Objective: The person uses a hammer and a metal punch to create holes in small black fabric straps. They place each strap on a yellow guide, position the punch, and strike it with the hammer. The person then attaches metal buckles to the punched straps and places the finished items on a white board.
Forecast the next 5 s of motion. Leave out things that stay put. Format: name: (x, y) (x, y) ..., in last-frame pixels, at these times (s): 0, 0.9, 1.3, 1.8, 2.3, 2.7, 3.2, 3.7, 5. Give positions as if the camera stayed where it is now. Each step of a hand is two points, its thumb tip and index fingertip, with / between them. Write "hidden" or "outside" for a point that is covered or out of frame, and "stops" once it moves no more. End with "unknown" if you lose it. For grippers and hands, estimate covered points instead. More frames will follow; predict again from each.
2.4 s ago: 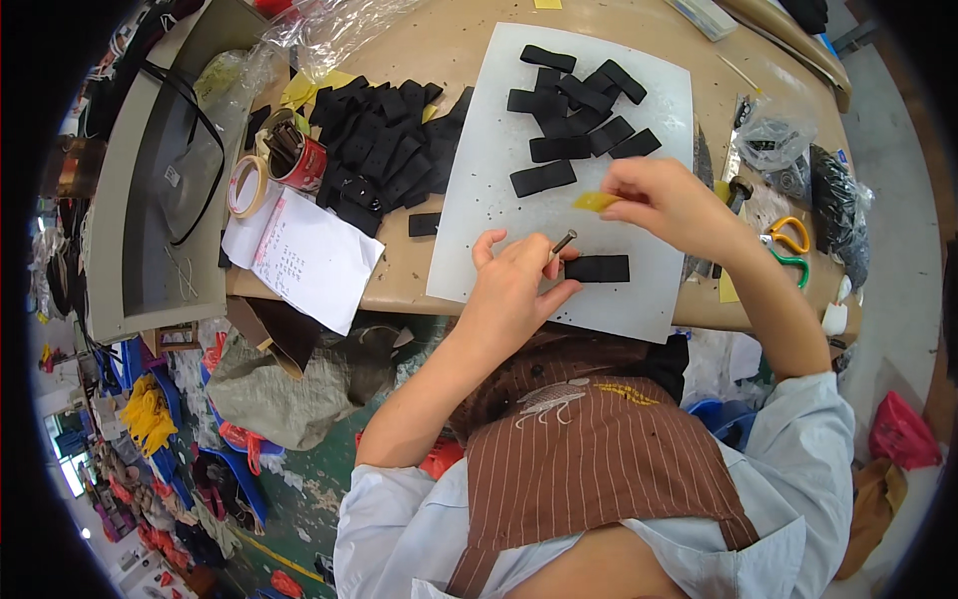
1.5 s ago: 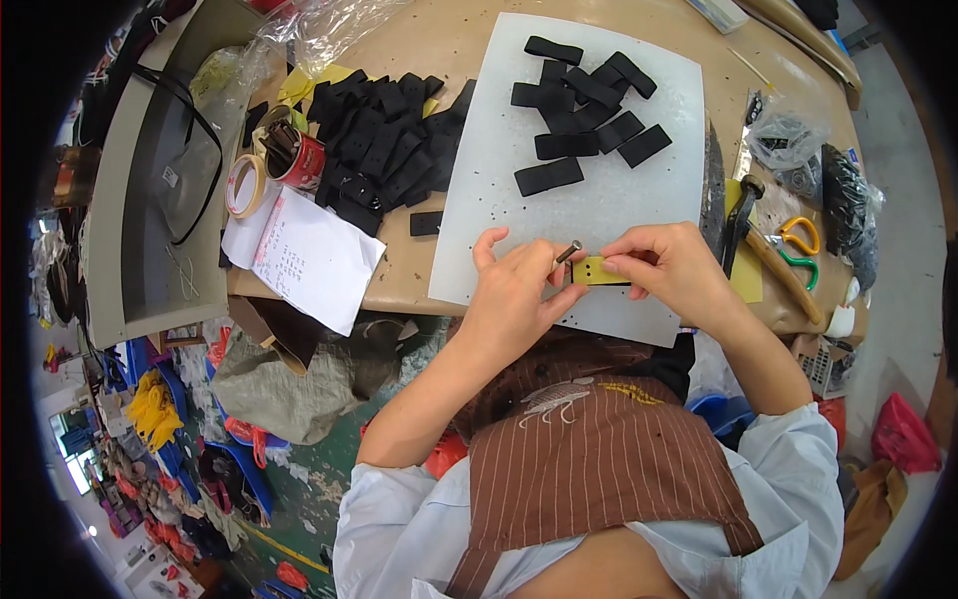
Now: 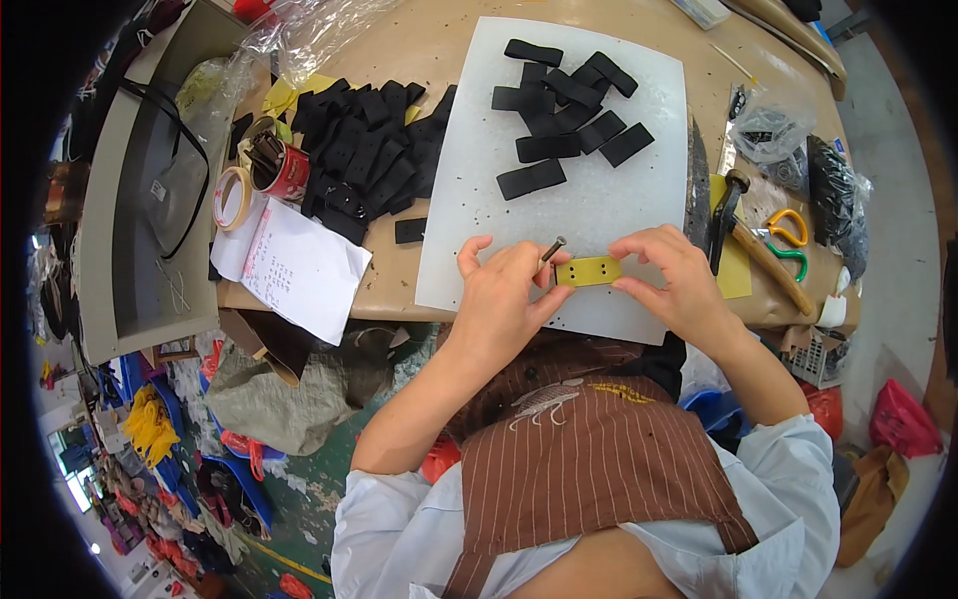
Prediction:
hammer with wooden handle: (754, 246) (754, 246) (860, 191) (909, 175) (913, 151) (733, 217) (681, 270) (757, 163) (758, 235)
metal hole punch: (551, 252) (587, 232) (624, 243) (604, 237) (600, 235) (588, 232) (555, 239) (556, 248) (585, 261)
left hand: (562, 291)/(536, 282) (597, 251)/(588, 247) (618, 262)/(610, 250) (615, 260)/(590, 258) (607, 253)/(589, 254) (596, 252)/(581, 245) (568, 254)/(563, 248) (574, 262)/(557, 261) (571, 289)/(579, 255)
right hand: (622, 285)/(617, 256) (708, 244)/(714, 215) (871, 197)/(844, 190) (924, 194)/(878, 179) unknown

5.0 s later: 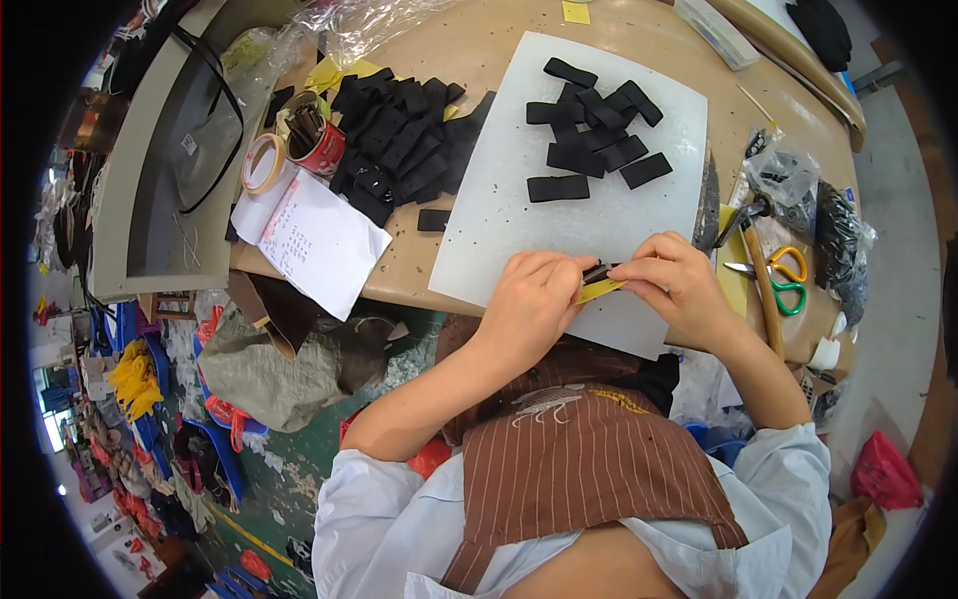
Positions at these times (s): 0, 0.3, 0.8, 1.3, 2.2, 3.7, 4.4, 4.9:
metal hole punch: (594, 271) (503, 220) (545, 168) (567, 248) (576, 261) (572, 258) (574, 265) (573, 268)
yellow guide with holes: (600, 289) (651, 204) (656, 208) (656, 208) (656, 208) (596, 274) stops
black fabric strap: (597, 277) (535, 231) hidden hidden hidden hidden hidden hidden
black fabric strap: (558, 189) (558, 189) (551, 195) (595, 278) (596, 280) (591, 286) hidden hidden
black fabric strap: (645, 171) (645, 171) (645, 168) (616, 263) (601, 275) (590, 282) hidden hidden
left hand: (577, 296)/(589, 264) (516, 255)/(498, 243) (536, 211)/(522, 197) (575, 301)/(579, 250) (572, 295)/(577, 264) (578, 296)/(578, 257) (573, 294)/(566, 273) (573, 296)/(577, 264)
right hand: (630, 288)/(617, 275) (693, 221)/(676, 200) (672, 181)/(658, 158) (647, 278)/(641, 235) (632, 299)/(632, 241) (591, 270)/(602, 266) (630, 303)/(626, 290) (624, 300)/(619, 288)

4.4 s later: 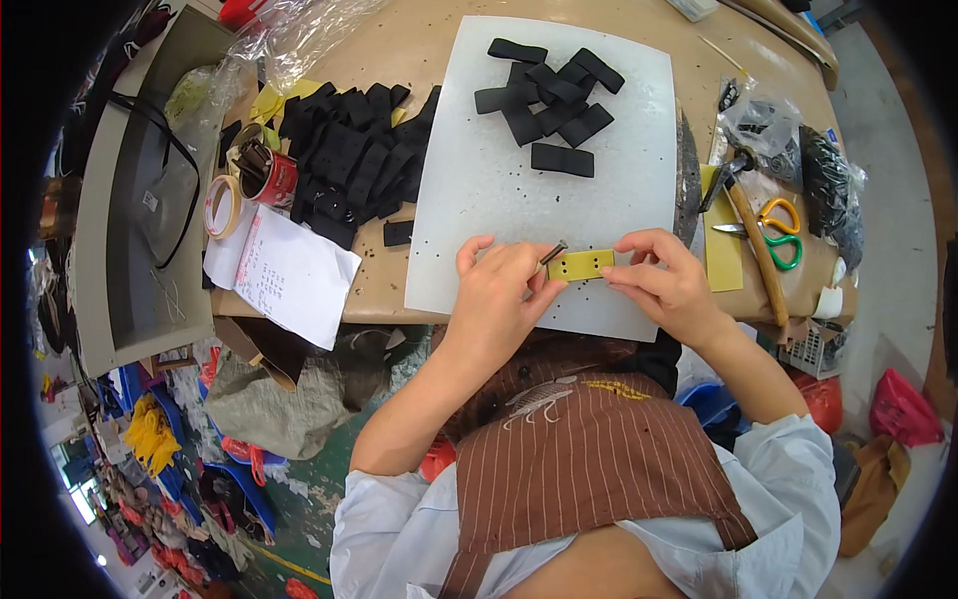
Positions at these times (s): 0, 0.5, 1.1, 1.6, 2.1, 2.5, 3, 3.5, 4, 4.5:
hammer with wooden handle: (754, 231) (754, 231) (754, 231) (803, 178) (910, 170) (729, 221) (675, 271) (795, 156) (742, 172) (770, 184)
metal hole punch: (552, 255) (551, 259) (588, 223) (604, 229) (602, 228) (591, 226) (553, 225) (558, 230) (552, 226) (574, 257)
yellow guide with holes: (581, 265) (579, 266) (599, 264) (603, 270) (603, 270) (603, 270) (603, 270) (603, 270) (603, 270) (581, 306)
left hand: (557, 285)/(545, 266) (557, 287)/(555, 254) (593, 243)/(591, 238) (605, 251)/(598, 241) (611, 251)/(590, 249) (604, 249)/(583, 241) (568, 246)/(556, 245) (572, 251)/(547, 250) (565, 246)/(547, 239) (568, 284)/(558, 269)
right hand: (618, 285)/(612, 273) (611, 282)/(604, 271) (628, 275)/(619, 258) (809, 187)/(794, 193) (914, 199)/(872, 201) (741, 256)/(752, 261) (700, 285)/(721, 285) (817, 200)/(784, 207) (749, 213)/(747, 217) (596, 307)/(585, 272)

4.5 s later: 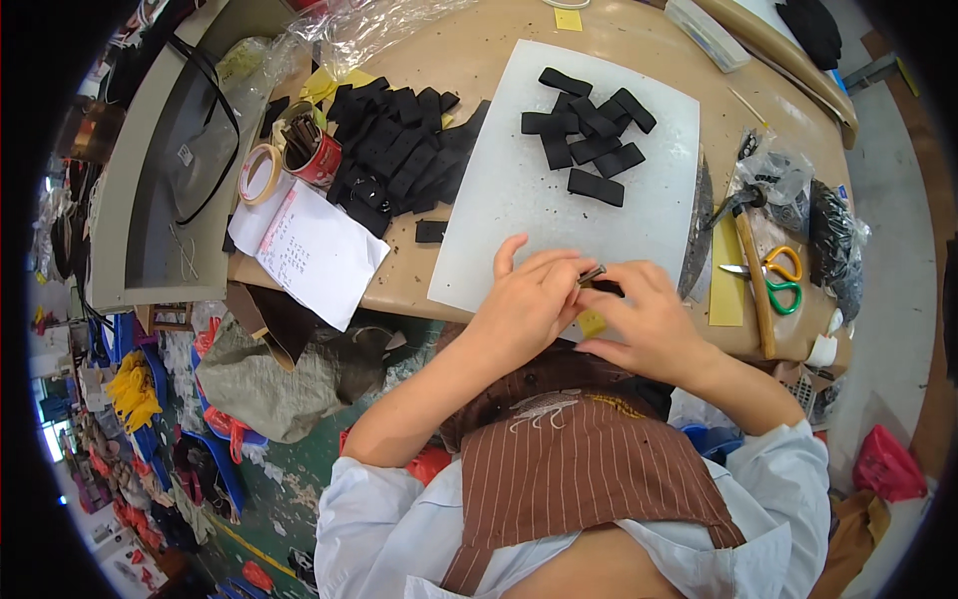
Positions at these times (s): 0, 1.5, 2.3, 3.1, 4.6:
metal hole punch: (590, 276) hidden (501, 151) (538, 259) (555, 269)
yellow guide with holes: (591, 320) (641, 218) (641, 218) (641, 218) (600, 272)
black fabric strap: (557, 151) (557, 151) (529, 176) (582, 285) (573, 284)
black fabric strap: (618, 160) (618, 160) (660, 177) (584, 280) (572, 282)
left hand: (581, 301)/(574, 285) (490, 163)/(450, 158) (521, 196)/(498, 194) (562, 310)/(533, 288) (559, 301)/(547, 279)
right hand: (603, 325)/(598, 290) (657, 179)/(647, 150) (673, 200)/(671, 177) (614, 298)/(600, 261) (608, 263)/(607, 259)

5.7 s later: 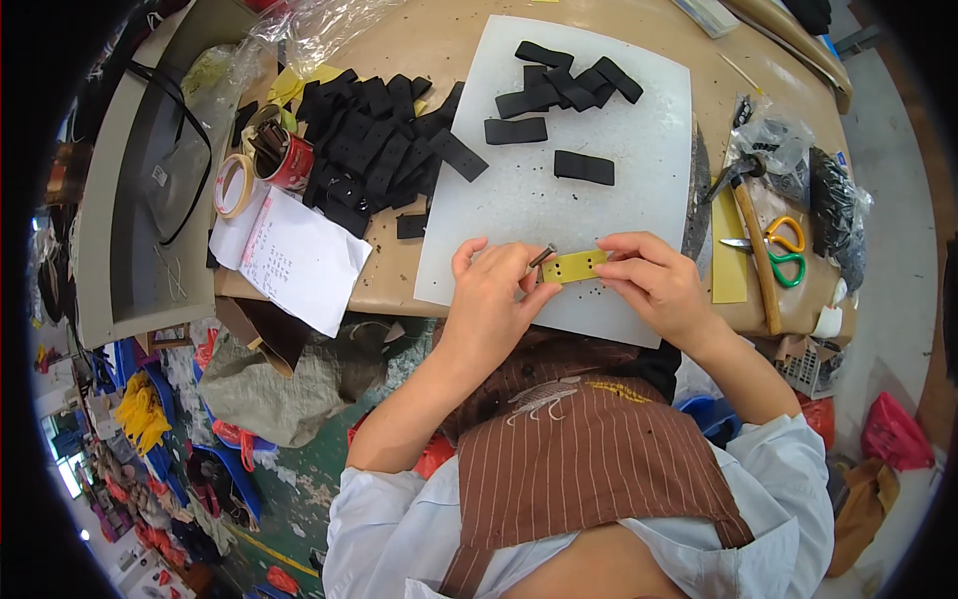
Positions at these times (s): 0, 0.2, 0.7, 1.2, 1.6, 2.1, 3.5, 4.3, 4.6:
hammer with wooden handle: (753, 234) (753, 234) (753, 234) (764, 211) (717, 251) (717, 253) (803, 144) (755, 217) (755, 217)
metal hole punch: (542, 256) (534, 245) (597, 240) (588, 222) hidden hidden (565, 256) (572, 242) (566, 242)
yellow guide with holes: (575, 267) (573, 267) (582, 270) (591, 273) (591, 273) (591, 273) (591, 273) (580, 259) (641, 168)
black fabric strap: hidden hidden hidden hidden hidden hidden hidden (584, 266) (484, 182)
black fabric strap: hidden hidden hidden hidden hidden hidden hidden (584, 263) (483, 179)
left hand: (554, 289)/(542, 261) (546, 278)/(538, 252) (594, 255)/(601, 243) (592, 251)/(591, 240) (599, 255)/(589, 250) (601, 264)/(586, 258) (561, 268)/(546, 269) (569, 283)/(565, 238) (484, 212)/(468, 207)
right hand: (607, 285)/(600, 270) (606, 283)/(598, 272) (612, 281)/(599, 271) (764, 220)/(771, 213) (785, 251)/(773, 234) (782, 263)/(783, 248) (762, 255)/(750, 233) (603, 253)/(597, 238) (658, 192)/(662, 159)

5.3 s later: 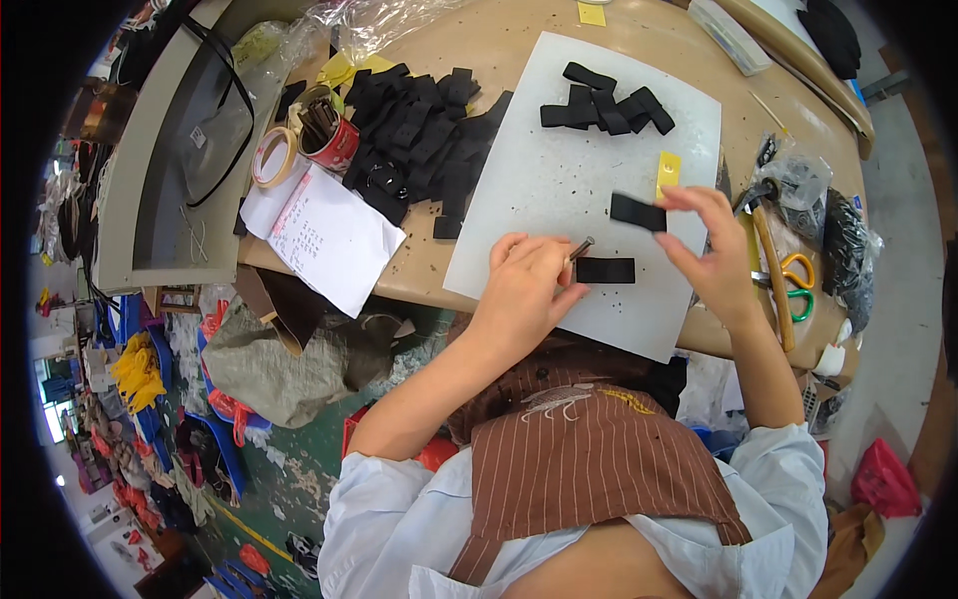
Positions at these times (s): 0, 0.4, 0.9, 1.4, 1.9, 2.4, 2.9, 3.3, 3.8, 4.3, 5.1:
hammer with wooden handle: (768, 249) (768, 249) (768, 249) (768, 249) (768, 249) (768, 249) (768, 249) (768, 249) (768, 249) (792, 222) (842, 211)
metal hole punch: (579, 250) (579, 255) (581, 251) (581, 253) (578, 243) (579, 251) (572, 248) (575, 252) (619, 238) (625, 240) (639, 261)
yellow guide with holes: (668, 175) (668, 175) (668, 175) (668, 175) (625, 212) (602, 271) (605, 270) (604, 271) (624, 273) (624, 274) hidden
black fabric strap: (638, 213) (609, 270) (605, 270) (606, 271) (604, 271) (601, 278) (605, 278) hidden hidden hidden hidden
left hand: (579, 291)/(572, 249) (579, 296)/(574, 262) (578, 291)/(564, 274) (579, 290)/(563, 274) (579, 287)/(556, 274) (580, 292)/(555, 278) (578, 289)/(551, 279) (577, 292)/(556, 279) (615, 250)/(616, 247) (626, 257)/(620, 251) (631, 273)/(621, 259)
right hand: (662, 241)/(663, 194) (639, 290)/(629, 238) (635, 292)/(635, 232) (653, 246)/(664, 233) (634, 218)/(628, 216) (606, 267)/(605, 266) (653, 251)/(652, 232) (633, 294)/(631, 279) (636, 294)/(630, 282) (793, 227)/(791, 229) (847, 263)/(839, 255)

